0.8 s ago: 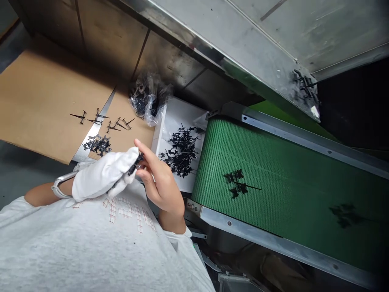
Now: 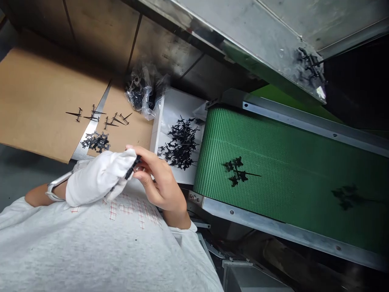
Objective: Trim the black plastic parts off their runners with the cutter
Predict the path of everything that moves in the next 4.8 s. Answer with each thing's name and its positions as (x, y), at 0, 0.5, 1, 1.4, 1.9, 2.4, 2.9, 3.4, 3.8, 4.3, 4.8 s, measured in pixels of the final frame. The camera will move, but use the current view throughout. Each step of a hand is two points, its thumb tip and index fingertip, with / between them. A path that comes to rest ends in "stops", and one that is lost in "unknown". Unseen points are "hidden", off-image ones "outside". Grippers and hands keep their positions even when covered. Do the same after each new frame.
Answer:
small craft knife: hidden hidden hidden hidden (147, 159) (146, 166) (142, 172) (142, 171) hidden hidden hidden
cluster of black plastic parts: (134, 166) (134, 167) (131, 166) (129, 166) (129, 161) (137, 161) (137, 158) (140, 163) stops
left hand: (139, 151)/(106, 196) (134, 150)/(117, 190) (131, 151)/(111, 193) (131, 150)/(107, 192) (134, 150)/(115, 178) (137, 143)/(121, 176) (137, 141)/(125, 175) (141, 149)/(128, 177) (144, 148)/(122, 189) (139, 145)/(115, 190) (138, 148)/(115, 187)
right hand: (134, 176)/(125, 146) (133, 176)/(124, 148) (133, 175)/(124, 148) (132, 175)/(121, 149) (129, 163)/(121, 146) (146, 168)/(141, 154) (145, 170)/(147, 160) (123, 180)/(137, 165) (124, 183)/(136, 168) (119, 166)/(135, 172) (121, 183)/(133, 167)

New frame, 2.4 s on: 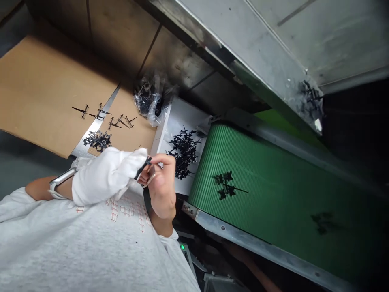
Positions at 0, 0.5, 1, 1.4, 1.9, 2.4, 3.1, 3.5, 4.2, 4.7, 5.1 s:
small craft knife: (151, 174) (147, 180) (149, 179) hidden hidden hidden (162, 177) (154, 169) (149, 179) (149, 177) (150, 175)
left hand: (146, 150)/(125, 181) (146, 149)/(130, 181) (149, 157)/(131, 182) (153, 156)/(125, 194) (148, 153)/(118, 194) (147, 155)/(118, 191) (150, 157)/(127, 184) (158, 152)/(134, 177) (151, 159)/(129, 185) (160, 158)/(118, 188) (152, 160)/(119, 187)
right hand: (152, 176)/(147, 160) (150, 178)/(155, 169) (130, 186)/(143, 172) (131, 190)/(141, 175) (126, 171)/(140, 178) (128, 189)/(139, 173) (144, 188)/(149, 174) (160, 171)/(147, 143) (141, 182)/(142, 151) (143, 179)/(140, 152) (141, 179)/(138, 152)

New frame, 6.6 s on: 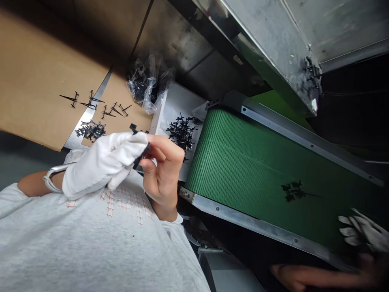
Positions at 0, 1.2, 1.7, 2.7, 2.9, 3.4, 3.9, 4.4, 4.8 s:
small craft knife: (150, 161) (150, 161) (147, 160) (147, 160) (147, 159) (150, 156) (149, 155) (148, 153) hidden
cluster of black plastic parts: (141, 151) (138, 152) (139, 152) (138, 151) (138, 151) (138, 150) (138, 140) (140, 140) (137, 139)
left hand: (149, 141)/(142, 153) (142, 137)/(111, 165) (148, 135)/(113, 164) (147, 135)/(118, 167) (148, 135)/(117, 167) (148, 130)/(110, 169) (144, 128)/(118, 166) (145, 125)/(116, 163) (137, 124)/(115, 164)
right hand: (143, 166)/(153, 138) (138, 167)/(144, 136) (140, 169)/(145, 136) (140, 169)/(145, 135) (135, 168)/(145, 136) (143, 165)/(145, 138) (145, 156)/(144, 156) (137, 160)/(138, 156) (147, 147)/(131, 138)

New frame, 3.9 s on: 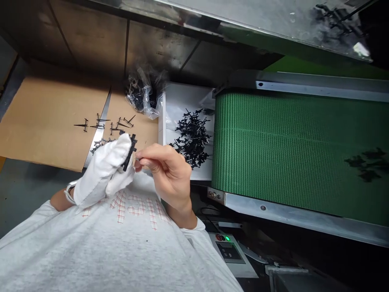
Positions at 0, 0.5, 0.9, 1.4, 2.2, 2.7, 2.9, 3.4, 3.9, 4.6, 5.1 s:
small craft knife: (140, 161) (140, 160) hidden hidden (140, 154) (141, 155) (141, 155) (140, 156) (138, 156) (139, 157) (142, 152)
left hand: (129, 139)/(118, 176) (131, 136)/(116, 175) (126, 137)/(116, 176) (127, 135)/(111, 179) (127, 134)/(123, 169) (134, 134)/(122, 175) (136, 135)/(120, 178) (135, 137)/(126, 174) (133, 135)/(123, 175) (125, 140)/(121, 176) (132, 140)/(125, 171)
right hand: (136, 163)/(135, 163) (129, 168)/(133, 165) (140, 154)/(125, 150) (152, 145)/(140, 143) (128, 176)/(137, 153) (126, 175)/(133, 150) (126, 172)/(137, 151) (127, 174)/(136, 152) (122, 166)/(133, 156) (121, 172)/(134, 154) (132, 155)/(145, 139)

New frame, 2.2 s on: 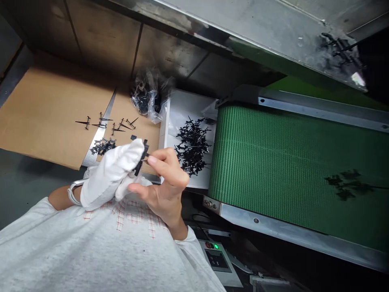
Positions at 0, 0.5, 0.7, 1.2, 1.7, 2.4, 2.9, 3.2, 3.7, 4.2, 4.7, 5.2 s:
small craft knife: (150, 161) (151, 162) (151, 162) (150, 164) (147, 163) (149, 164) (150, 159) (151, 160) (155, 165) (158, 168) (163, 164) (154, 167)
cluster of black plastic parts: (141, 156) (143, 158) (144, 158) (142, 159) (140, 158) (139, 156) (140, 161) (141, 161) (143, 164) (144, 161) (141, 161) (126, 144)
left hand: (137, 139)/(127, 172) (146, 140)/(126, 180) (148, 141)/(124, 182) (147, 144)/(131, 179) (144, 142)/(128, 180) (133, 145)/(125, 180) (144, 146)/(130, 176) (149, 145)/(136, 172) (156, 149)/(136, 177) (153, 147)/(145, 170) (138, 144)/(126, 185) (125, 118)/(130, 141)
right hand: (135, 182)/(147, 160) (133, 181)/(143, 156) (133, 178)/(147, 158) (135, 180)/(146, 159) (130, 172)/(143, 163) (128, 178)/(144, 161) (139, 160)/(154, 145) (144, 165)/(157, 145) (161, 163)/(163, 152) (124, 179)/(140, 140) (128, 173)/(135, 142) (121, 175)/(144, 155)

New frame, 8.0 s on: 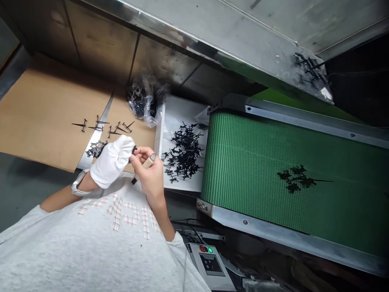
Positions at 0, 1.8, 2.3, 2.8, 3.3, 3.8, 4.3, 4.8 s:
small craft knife: (147, 164) hidden hidden (152, 158) (164, 155) (162, 161) (157, 166) (163, 161)
small black plastic part: (134, 152) hidden hidden (138, 150) (141, 147) (140, 153) (141, 155) (142, 158)

